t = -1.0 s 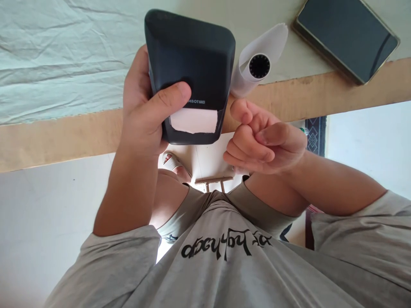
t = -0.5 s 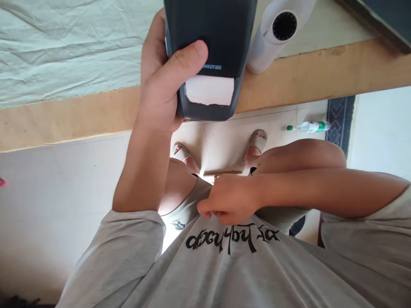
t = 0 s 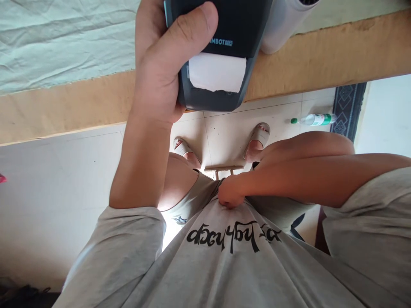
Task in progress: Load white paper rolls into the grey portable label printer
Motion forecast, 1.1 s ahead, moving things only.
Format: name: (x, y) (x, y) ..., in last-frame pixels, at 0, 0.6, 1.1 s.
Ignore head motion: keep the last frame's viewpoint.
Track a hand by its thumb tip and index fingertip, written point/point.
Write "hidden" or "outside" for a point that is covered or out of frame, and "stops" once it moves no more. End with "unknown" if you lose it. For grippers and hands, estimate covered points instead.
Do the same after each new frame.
grey portable label printer: (218, 43) (214, 56) (217, 58)

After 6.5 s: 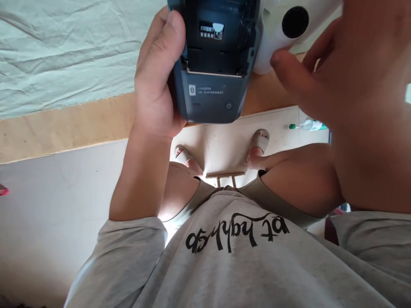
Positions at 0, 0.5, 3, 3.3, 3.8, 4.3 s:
grey portable label printer: (214, 58) (207, 77) (204, 65) (200, 57) (211, 55) (215, 62)
white paper roll: (283, 34) (274, 59) (224, 13) (213, 59) (216, 62) (215, 92)
right hand: (290, 56)/outside (265, 85)/(263, 53) (234, 45)/(228, 26) (226, 105)/(221, 74) unknown

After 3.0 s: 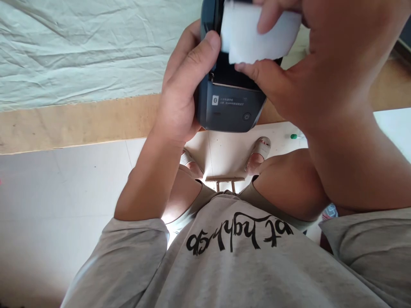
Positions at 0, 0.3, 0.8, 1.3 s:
grey portable label printer: (232, 77) (231, 70) (242, 68) (241, 74)
white paper roll: (257, 33) (242, 72) (244, 75) (236, 101)
left hand: (212, 31)/(242, 34) (219, 44)/(237, 47) (236, 86)/(232, 24) (239, 64)/(233, 37)
right hand: (268, 64)/(256, 43) (249, 115)/(245, 85) unknown

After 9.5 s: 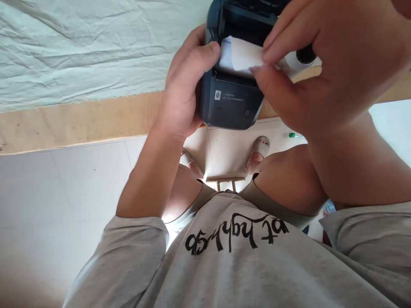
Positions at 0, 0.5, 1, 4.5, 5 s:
white paper roll: (243, 56) (244, 74) (242, 101) hidden hidden
left hand: (214, 30)/(236, 46) (238, 75)/(253, 2) (240, 92)/(236, 12) (202, 21)/(243, 29) (213, 14)/(254, 20)

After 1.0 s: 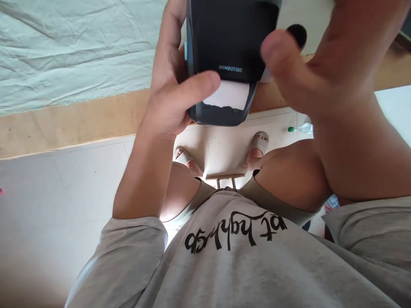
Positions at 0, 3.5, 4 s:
grey portable label printer: (228, 56) (215, 65) (219, 57)
left hand: (223, 83)/outside (175, 6)/(223, 13) outside/(233, 1)

